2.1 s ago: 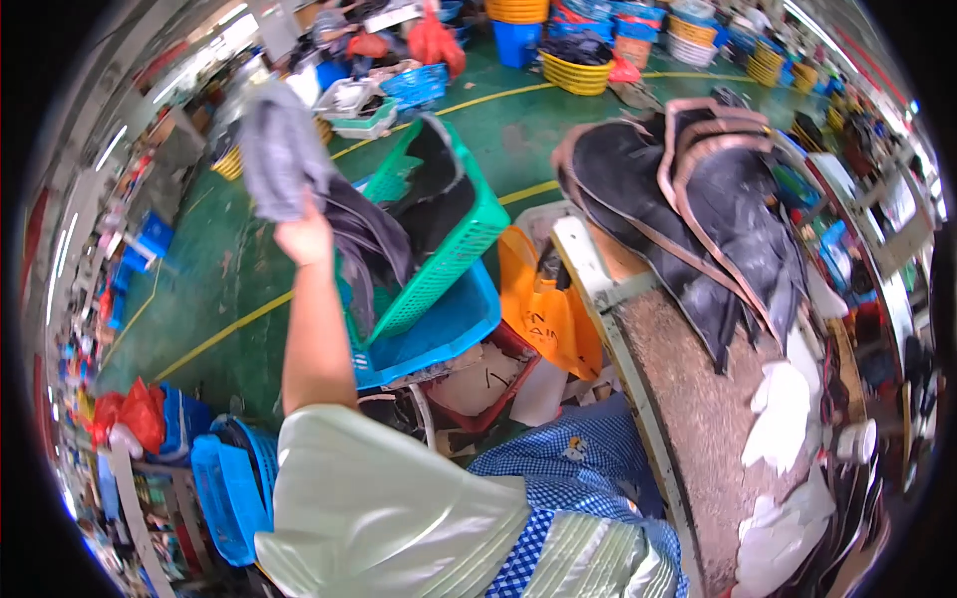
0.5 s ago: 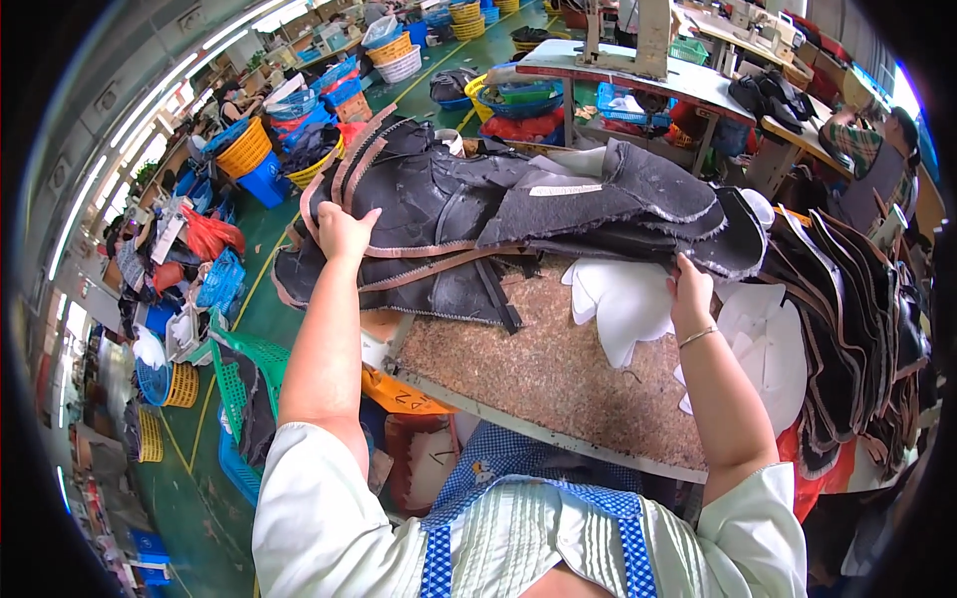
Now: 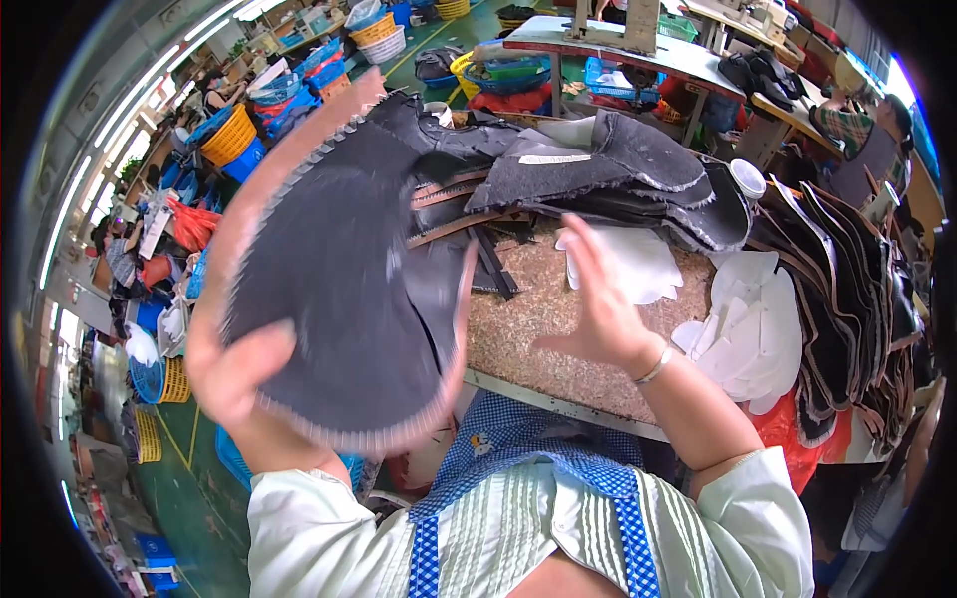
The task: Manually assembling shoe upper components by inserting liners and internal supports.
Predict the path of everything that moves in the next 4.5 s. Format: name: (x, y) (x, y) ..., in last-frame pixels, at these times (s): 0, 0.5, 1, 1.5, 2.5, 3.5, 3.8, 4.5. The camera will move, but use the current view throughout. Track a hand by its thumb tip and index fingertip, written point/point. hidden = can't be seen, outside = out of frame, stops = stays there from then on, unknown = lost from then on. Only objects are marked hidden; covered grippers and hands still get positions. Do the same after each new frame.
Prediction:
black shoe upper with tan edging: (344, 269) (385, 356) (569, 353) stops
white notched heel support: hidden hidden hidden (820, 301) (615, 316) (642, 388) (629, 392) (648, 389)
left hand: (286, 298)/(282, 186) (321, 346)/(331, 276) (506, 345)/(486, 306) (611, 406)/(632, 388) (562, 321)/(584, 335) (604, 392)/(606, 364) (595, 395)/(588, 374) (625, 399)/(631, 375)
right hand: (542, 338)/(561, 240) (553, 447)/(510, 381) (755, 344)/(785, 334) (841, 318)/(834, 317) (653, 372)/(657, 364) (672, 393)/(675, 384) (654, 398)/(659, 387) (650, 392)/(654, 388)

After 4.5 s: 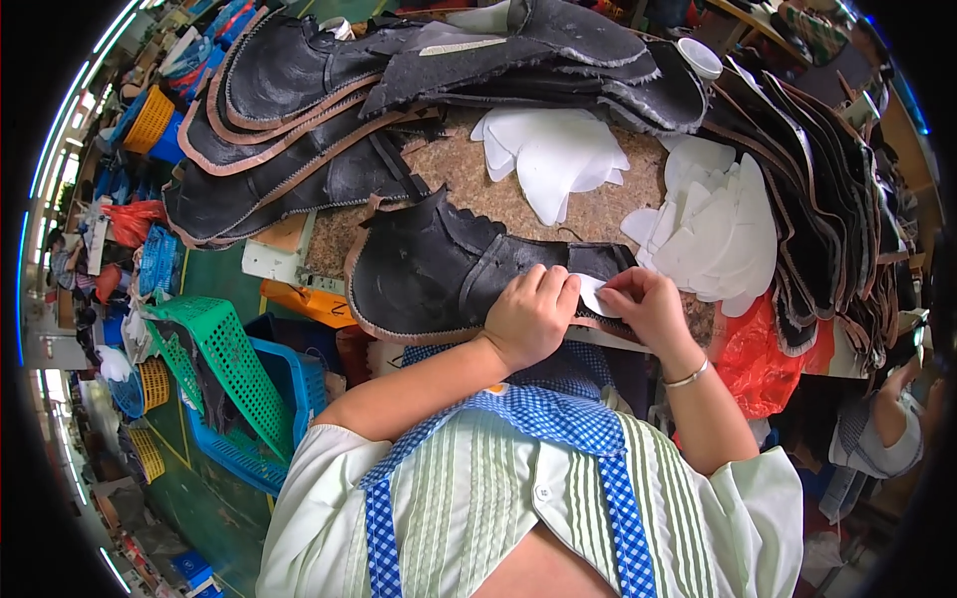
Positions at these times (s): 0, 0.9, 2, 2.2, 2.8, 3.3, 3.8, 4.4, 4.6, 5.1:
black shoe upper with tan edging: (471, 277) (471, 277) (471, 277) (471, 277) (471, 277) (471, 277) (461, 254) (466, 328) (499, 350) (517, 371)
white notched heel support: (589, 295) (574, 306) (573, 277) (573, 277) (573, 277) (573, 277) (540, 288) hidden hidden hidden
white curved toe support: hidden hidden (557, 168) (575, 111) (440, 275) (427, 274) hidden hidden hidden hidden
left hand: (572, 306)/(575, 277) (540, 330)/(548, 319) (481, 335)/(491, 312) (501, 327)/(508, 305) (434, 274)/(432, 264) (416, 278)/(390, 256) (430, 270)/(419, 253) (505, 213)/(482, 121) (534, 219)/(515, 165) (591, 258)/(579, 219)
right hand: (602, 295)/(606, 290) (597, 307)/(602, 273) (567, 162)/(563, 132) (607, 114)/(614, 110) (470, 311)/(478, 292) (453, 307)/(447, 276) (524, 173)/(509, 189) (552, 208)/(545, 175) (591, 207)/(570, 112) (619, 221)/(624, 192)

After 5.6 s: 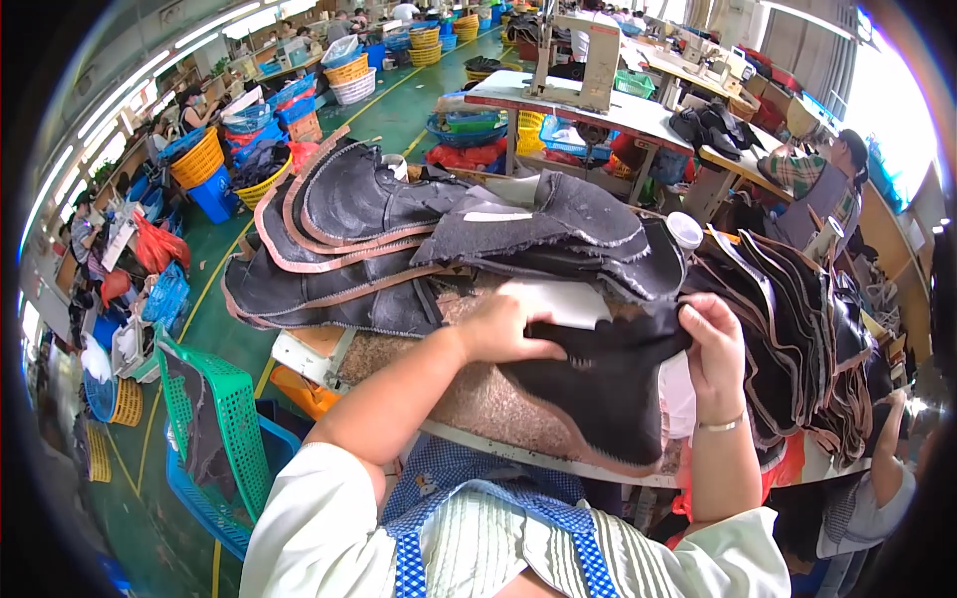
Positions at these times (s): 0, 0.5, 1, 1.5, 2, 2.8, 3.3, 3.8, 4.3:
black shoe upper with tan edging: (606, 381) (576, 401) (564, 394) (513, 411) (484, 457) (505, 465) (495, 447) (495, 441) (543, 465)
grey and purple fur liner: (531, 224) (531, 224) (547, 221) (568, 357) (578, 345) (582, 353) (548, 344) (581, 343) hidden
left hand: (561, 359)/(558, 321) (601, 359)/(592, 349) (505, 209)/(495, 202) (521, 359)/(534, 348) (499, 426)/(503, 382) (498, 421)/(508, 391) (479, 406)/(473, 362) (480, 379)/(442, 363) (491, 389)/(536, 351)
right hand: (688, 311)/(695, 302) (605, 370)/(609, 338) (569, 407)/(566, 390) (556, 403)/(577, 380) (529, 429)/(553, 409) (530, 430)/(557, 406) (554, 410)/(562, 395) (553, 421)/(567, 405) (529, 396)/(555, 363)

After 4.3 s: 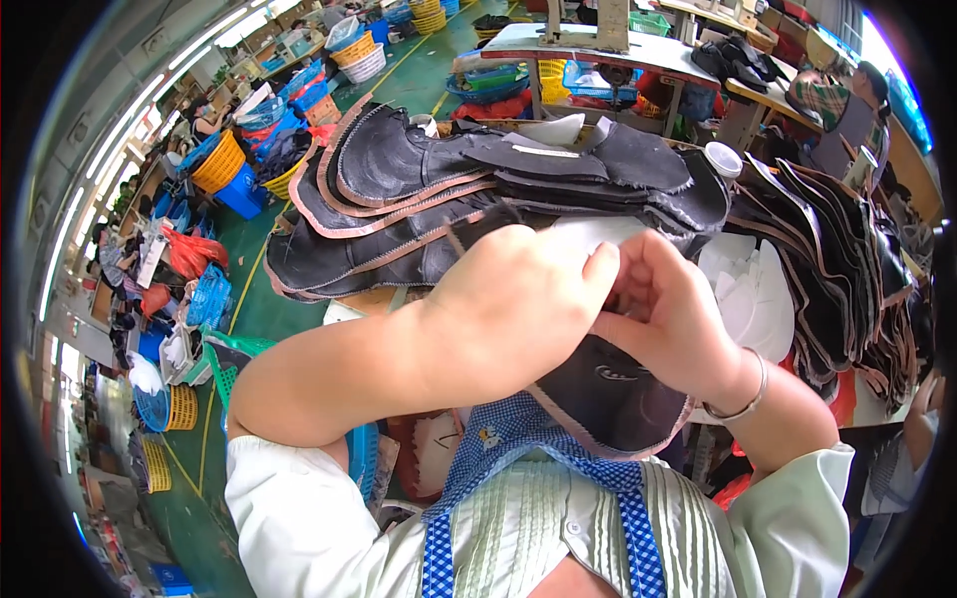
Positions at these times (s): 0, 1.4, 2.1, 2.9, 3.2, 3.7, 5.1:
black shoe upper with tan edging: (613, 396) (603, 373) (543, 397) (544, 409) (550, 429) (557, 428) (548, 458)
grey and purple fur liner: hidden (629, 280) (667, 262) (677, 272) (658, 278) (652, 276) (645, 345)
left hand: (551, 325)/(592, 280) (560, 314)/(577, 273) (534, 334)/(554, 307) (533, 346)/(546, 318) (535, 344)/(529, 331) (571, 340)/(580, 291) (605, 362)/(610, 312)
right hand: (589, 328)/(612, 291) (604, 323)/(617, 283) (630, 309)/(657, 243) (633, 290)/(651, 287) (634, 307)/(652, 298) (623, 317)/(658, 305) (640, 331)/(675, 309)

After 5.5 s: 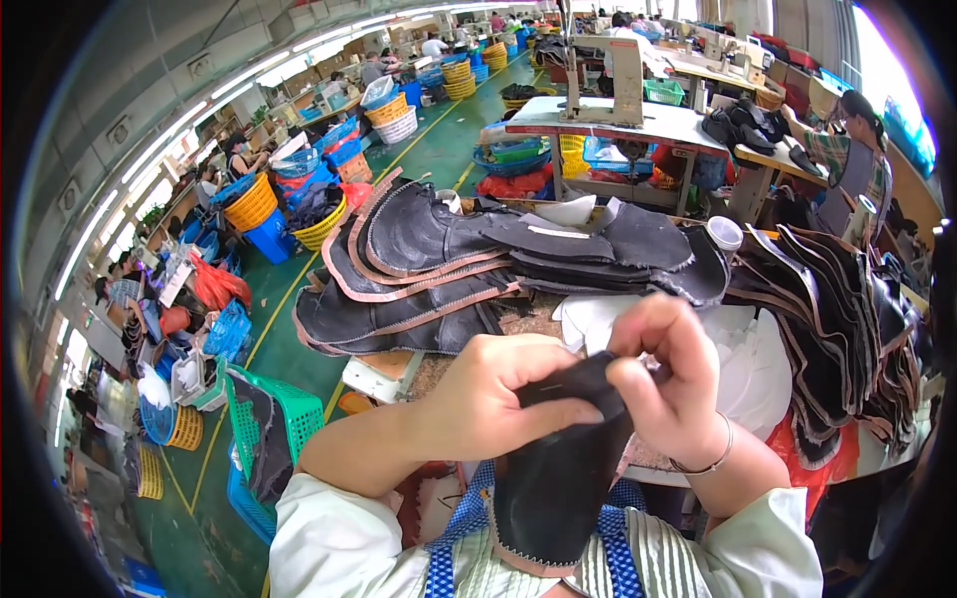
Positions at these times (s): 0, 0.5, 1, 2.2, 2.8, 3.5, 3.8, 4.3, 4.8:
black shoe upper with tan edging: (556, 478) (573, 441) (578, 419) (558, 442) (654, 374) (668, 387) (651, 379) stops
grey and purple fur liner: (583, 371) (582, 341) (587, 342) (572, 407) (579, 418) (583, 426) (562, 417) (558, 425) (557, 427)
left hand: (588, 417)/(591, 380) (546, 357)/(541, 337) (536, 366)/(535, 340) (530, 436)/(536, 425) (572, 423)/(577, 373) (572, 421)/(568, 388) (594, 444)/(609, 431) (628, 441)/(629, 436) (621, 450)/(628, 441)
right hand: (593, 372)/(627, 320) (581, 402)/(603, 352) (612, 381)/(648, 368) (619, 475)/(616, 451) (659, 448)/(669, 437) (650, 445)/(659, 429) (652, 456)/(650, 432) (644, 467)/(647, 447) (648, 448)/(649, 438)

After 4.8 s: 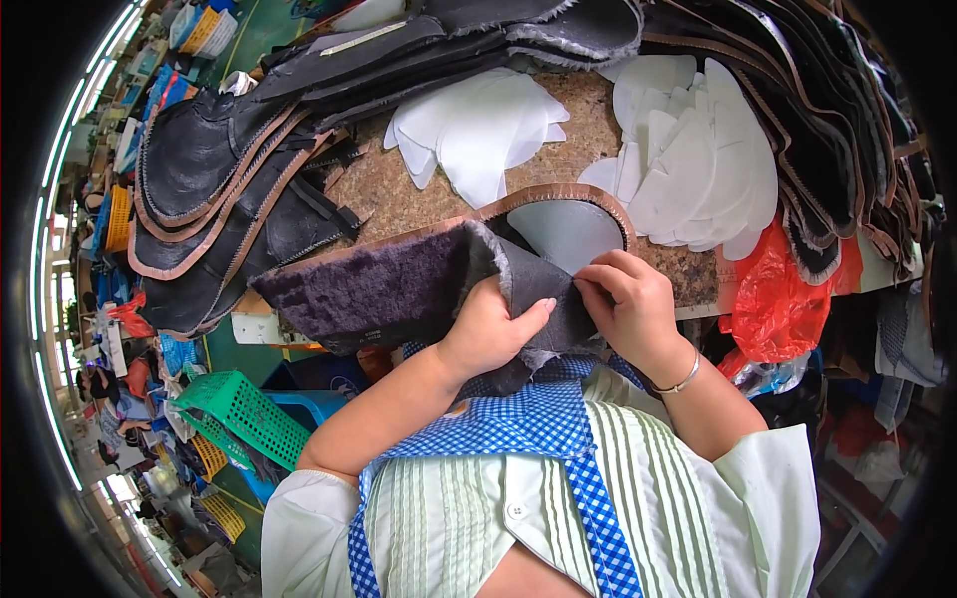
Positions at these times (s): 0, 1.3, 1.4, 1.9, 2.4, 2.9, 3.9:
black shoe upper with tan edging: (553, 196) (485, 230) (487, 235) (522, 208) (399, 280) (399, 280) (552, 367)
grey and purple fur liner: (456, 287) (486, 296) (490, 299) (497, 302) (470, 309) (470, 309) (411, 436)
left hand: (549, 304)/(556, 284) (478, 281)/(466, 257) (484, 288)/(467, 275) (485, 288)/(448, 255) (491, 346)/(500, 299) (482, 334)/(485, 291) (429, 430)/(414, 401)
right hand: (589, 286)/(585, 274) (599, 269)/(589, 249) (602, 256)/(595, 234) (602, 241)/(617, 186) (536, 300)/(513, 241) (609, 382)/(582, 349) (561, 307)/(564, 293)

